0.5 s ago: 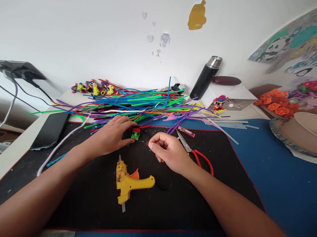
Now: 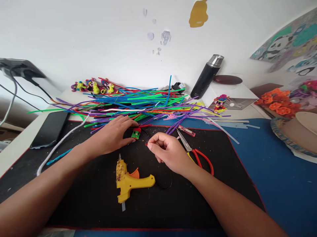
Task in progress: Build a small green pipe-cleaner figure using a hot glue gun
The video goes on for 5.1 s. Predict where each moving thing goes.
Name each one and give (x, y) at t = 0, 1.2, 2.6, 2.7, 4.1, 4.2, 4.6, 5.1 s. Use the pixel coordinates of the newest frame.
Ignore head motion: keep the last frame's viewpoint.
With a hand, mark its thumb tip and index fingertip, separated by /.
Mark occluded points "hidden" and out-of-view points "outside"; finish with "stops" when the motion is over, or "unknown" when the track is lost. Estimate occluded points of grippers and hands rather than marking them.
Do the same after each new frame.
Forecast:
green pipe-cleaner figure with red hat: (136, 134) (139, 132) (145, 137) stops
left hand: (137, 138)/(138, 129) (140, 138)/(138, 130) (145, 144)/(144, 133) (145, 144)/(144, 133) (147, 144)/(147, 132) (146, 144)/(146, 132) (149, 145)/(147, 133) (149, 143)/(146, 131)

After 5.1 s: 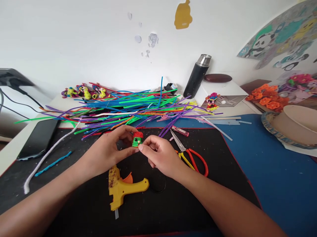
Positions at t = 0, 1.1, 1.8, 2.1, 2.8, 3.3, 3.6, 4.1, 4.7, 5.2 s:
left hand: (140, 146)/(138, 134) (140, 147)/(139, 135) (139, 145)/(137, 132) (138, 145)/(140, 133) (139, 145)/(140, 132) (140, 143)/(141, 133) (140, 143)/(141, 132) (140, 142)/(142, 132) stops
right hand: (137, 146)/(143, 152) (137, 146)/(143, 152) (137, 143)/(138, 147) (137, 143)/(141, 146) (138, 145)/(140, 148) (137, 146)/(140, 148) (136, 145)/(140, 148) (138, 144)/(141, 146) stops

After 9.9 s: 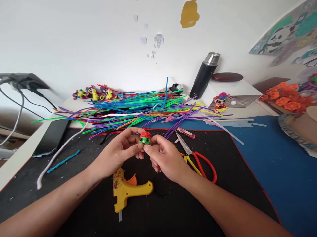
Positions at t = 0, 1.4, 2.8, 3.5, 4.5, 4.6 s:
left hand: (145, 144)/(145, 135) (145, 145)/(146, 135) (145, 146)/(142, 133) (146, 148)/(142, 134) (146, 151)/(144, 137) (144, 150)/(145, 137)

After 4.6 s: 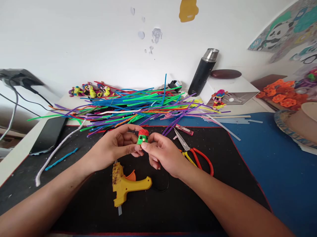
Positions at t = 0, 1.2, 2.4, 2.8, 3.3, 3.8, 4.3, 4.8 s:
left hand: (142, 146)/(143, 133) (144, 142)/(143, 132) (143, 140)/(143, 132) (142, 141)/(143, 131) (142, 140)/(141, 129) (144, 141)/(142, 130) stops

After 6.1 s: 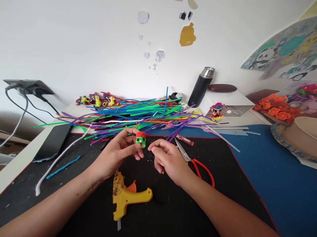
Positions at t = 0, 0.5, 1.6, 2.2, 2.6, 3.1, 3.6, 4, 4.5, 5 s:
green pipe-cleaner figure with red hat: (141, 140) (146, 146) (145, 147) (147, 144) (145, 146) (145, 148) (144, 148) (144, 149) (146, 147) (146, 145)
left hand: (142, 144)/(140, 135) (145, 152)/(148, 140) (142, 144)/(144, 141) (141, 143)/(144, 142) (142, 145)/(144, 144) (142, 145)/(143, 145) (141, 147)/(141, 147) (143, 148)/(142, 149) (143, 146)/(142, 148) (131, 132)/(130, 137)
right hand: (150, 147)/(150, 151) (156, 135)/(153, 146) (150, 140)/(152, 151) (151, 140)/(152, 149) (149, 143)/(150, 152) (147, 144)/(149, 152) (147, 144)/(149, 153) (148, 144)/(149, 154) (149, 142)/(150, 152) (151, 140)/(153, 150)

